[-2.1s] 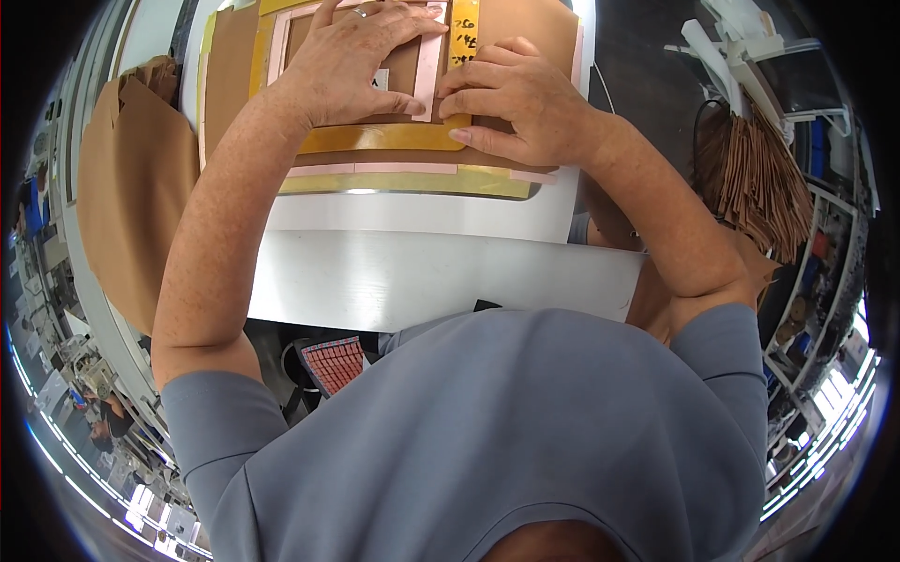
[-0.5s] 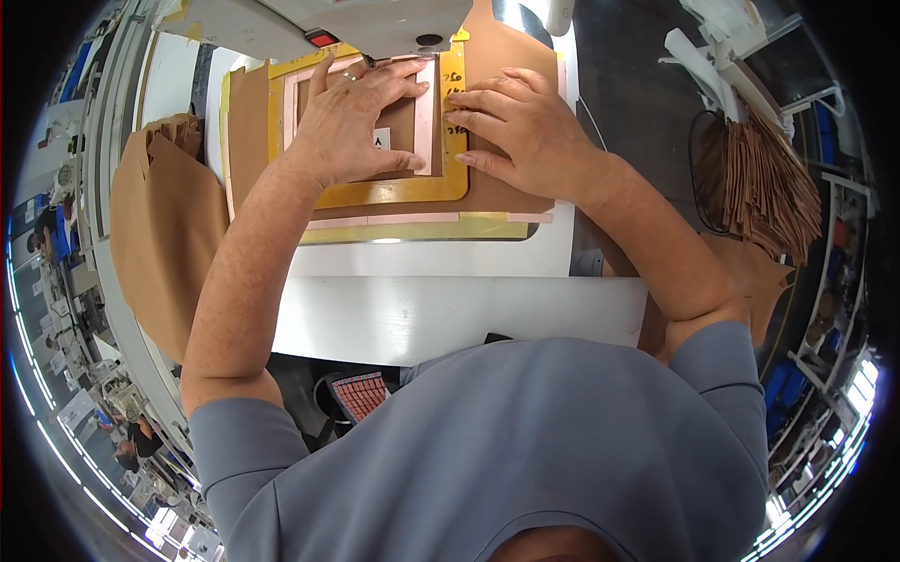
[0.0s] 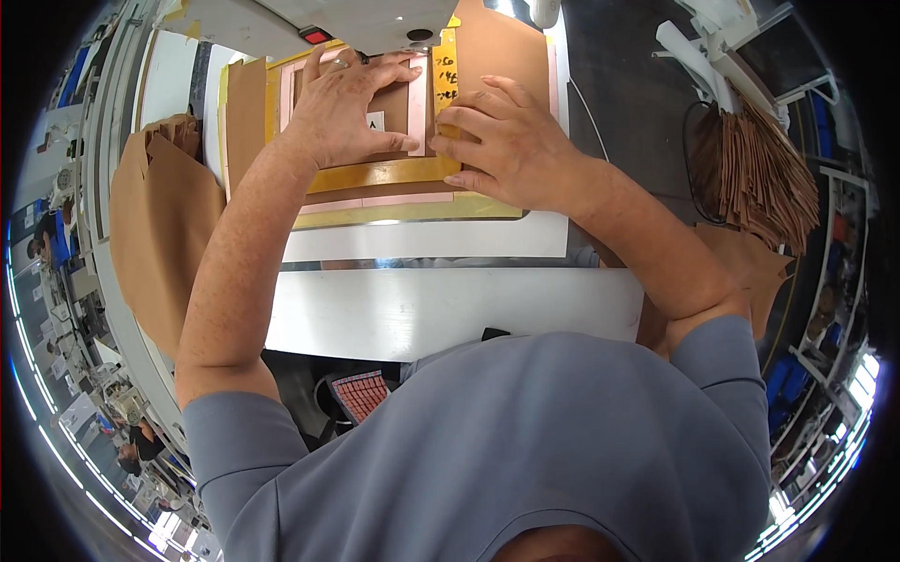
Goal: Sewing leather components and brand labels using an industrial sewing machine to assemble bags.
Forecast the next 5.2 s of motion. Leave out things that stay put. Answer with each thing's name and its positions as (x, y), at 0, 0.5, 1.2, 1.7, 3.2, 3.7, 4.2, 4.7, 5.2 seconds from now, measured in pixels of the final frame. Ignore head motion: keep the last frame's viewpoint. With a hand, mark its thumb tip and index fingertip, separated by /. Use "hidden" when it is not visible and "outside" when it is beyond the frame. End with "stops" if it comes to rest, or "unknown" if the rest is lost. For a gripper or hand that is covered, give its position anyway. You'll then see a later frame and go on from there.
brown bag panel with labelled pocket: (390, 107) (391, 85) (393, 71) (485, 22) (482, 14) stops
pink strip: (418, 107) (417, 95) (418, 80) (416, 73) (412, 66) (545, 22) stops
left hand: (411, 153)/(408, 72) (413, 133)/(398, 55) (413, 106)/(391, 51) (415, 81)/(397, 59) (348, 57)/(341, 34) (327, 227)/(305, 204) (344, 250)/(314, 219) (335, 247)/(312, 216) (342, 100)/(338, 85)
right hand: (452, 176)/(439, 141) (445, 171)/(435, 132) (452, 148)/(443, 97) (453, 121)/(442, 78) (456, 102)/(444, 55) (526, 155)/(528, 107) (576, 89)/(587, 79) (561, 28)/(581, 19) (604, 91)/(630, 94)

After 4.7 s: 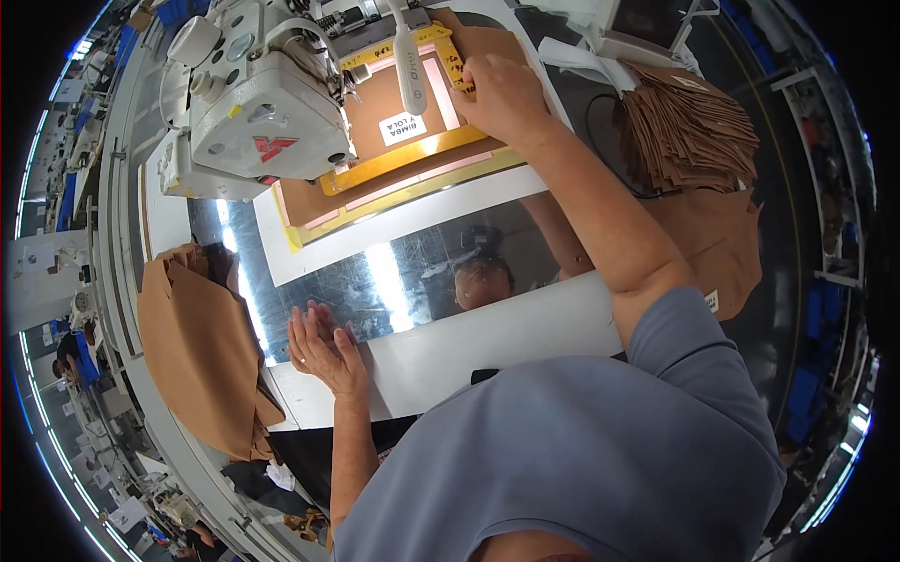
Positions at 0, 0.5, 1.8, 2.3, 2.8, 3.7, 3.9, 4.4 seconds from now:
brown bag panel with labelled pocket: (387, 107) (386, 110) (447, 251) (448, 251) (456, 253) stops
pink strip: (440, 93) (440, 93) (440, 93) (450, 190) (580, 171) (592, 175) stops
left hand: (335, 331)/(311, 310) (311, 212)/(304, 201) (388, 374)/(371, 362) (410, 360)/(359, 321) (401, 358)/(353, 323) (391, 360)/(344, 329) (390, 358)/(345, 326) unknown
right hand: (453, 94)/(467, 78) (511, 130)/(534, 121) (583, 269)/(606, 266) (488, 233)/(508, 218) (602, 219)/(612, 213) (600, 215)/(614, 216) stops

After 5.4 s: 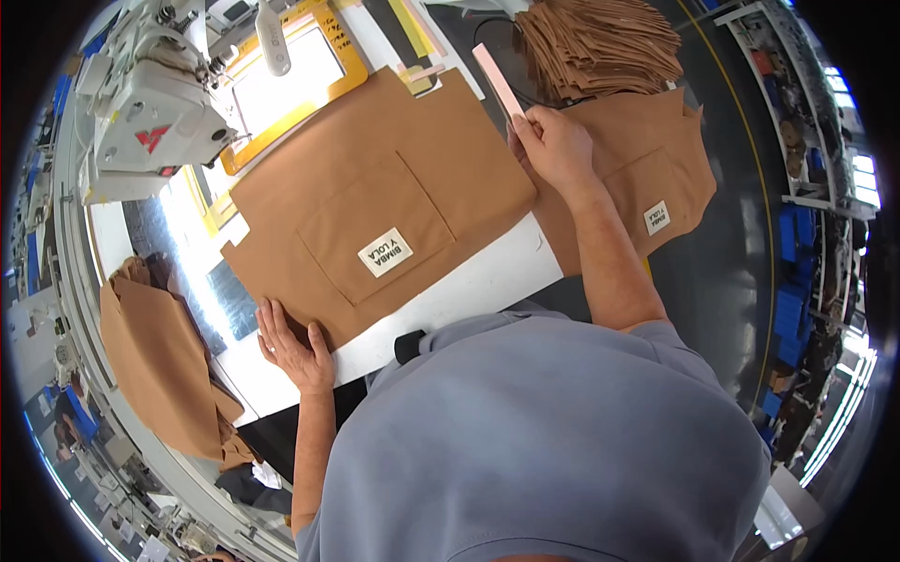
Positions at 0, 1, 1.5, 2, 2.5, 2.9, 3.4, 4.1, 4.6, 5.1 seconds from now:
right hand: (514, 120)/(525, 130) (399, 150)/(405, 147) (403, 148)/(408, 145) (405, 146)/(411, 143) (406, 146)/(412, 149) (404, 154)/(410, 150) stops

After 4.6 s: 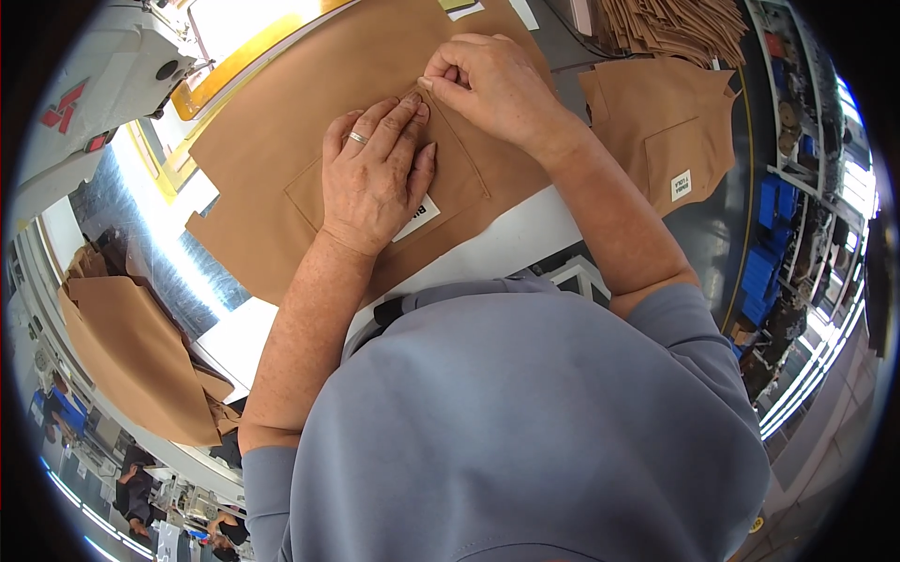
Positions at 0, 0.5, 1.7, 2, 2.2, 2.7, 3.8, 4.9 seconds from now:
brown bag panel with labelled pocket: (368, 150) (371, 150) (365, 162) (358, 178) (284, 336) (283, 451) (281, 469) (281, 469)
left hand: (423, 146)/(427, 110) (424, 147)/(427, 110) (294, 172)/(224, 171) (325, 203)/(300, 187) (244, 342)/(221, 336) (296, 494)/(296, 505) (166, 288)/(162, 286) (232, 234)/(216, 220)
right hand: (431, 82)/(439, 76) (431, 83)/(441, 78) (448, 57)/(468, 44) (433, 74)/(445, 53) (400, 107)/(398, 80) (385, 118)/(384, 92) (423, 166)/(409, 139) outside

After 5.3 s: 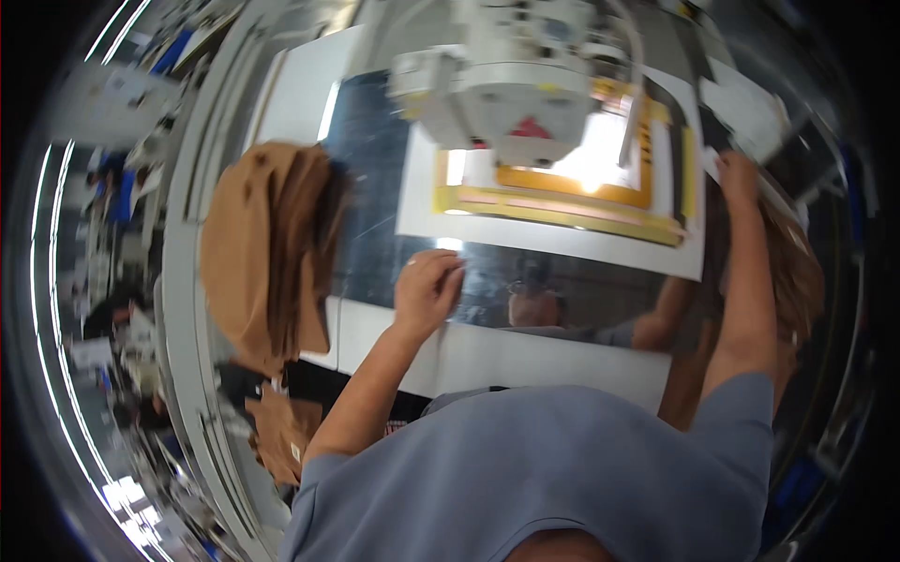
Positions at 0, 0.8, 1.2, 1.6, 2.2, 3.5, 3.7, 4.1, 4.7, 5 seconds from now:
white paper strip: (712, 163) (703, 163) (698, 163) (703, 165) (724, 182) (582, 210) (582, 209) (591, 204) (586, 215) (574, 210)
left hand: (458, 271)/(459, 261) (478, 272)/(475, 271) (456, 281)/(458, 274) (451, 277)/(453, 269) (468, 280)/(470, 270) (549, 267)/(542, 212) (556, 269)/(541, 200) (560, 259)/(537, 191) (552, 251)/(537, 191) (545, 250)/(536, 191)
right hand: (716, 160)/(720, 162) (712, 144)/(721, 145) (712, 159)/(710, 158) (710, 168)/(709, 165) (741, 173)/(742, 170) (608, 220)/(617, 216) (609, 216)/(621, 215) (580, 273)/(590, 249) (532, 262)/(556, 212) (529, 250)/(552, 201)

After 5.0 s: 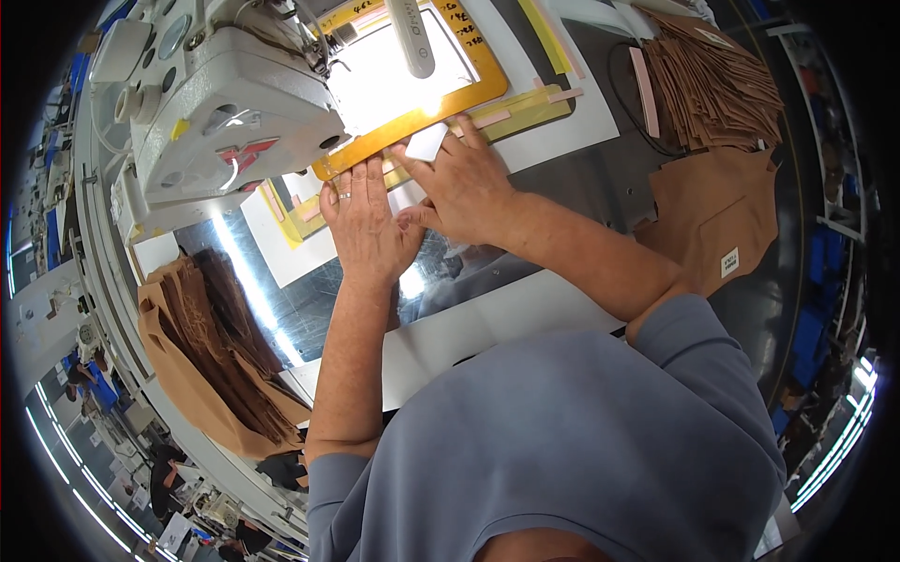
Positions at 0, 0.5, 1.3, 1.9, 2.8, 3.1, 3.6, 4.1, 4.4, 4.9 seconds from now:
plain brown bag panel: (190, 372) (190, 372) (190, 372) (190, 372) (190, 372) (190, 372) (190, 372) (190, 372) (190, 372) (200, 388)
left hand: (423, 202)/(374, 152) (429, 198)/(370, 154) (428, 198)/(374, 149) (429, 199)/(376, 149) (428, 198)/(374, 150) (433, 195)/(374, 151) (442, 180)/(374, 142) (397, 160)/(328, 147) (373, 176)/(300, 165) (190, 337)/(187, 343)
right hand: (405, 215)/(397, 150) (453, 168)/(459, 111) (469, 172)/(474, 115) (466, 159)/(485, 100) (449, 170)/(463, 106) (453, 169)/(471, 103) (459, 154)/(476, 90) (459, 146)/(478, 85) (495, 112)/(511, 63) (494, 84)/(524, 40)

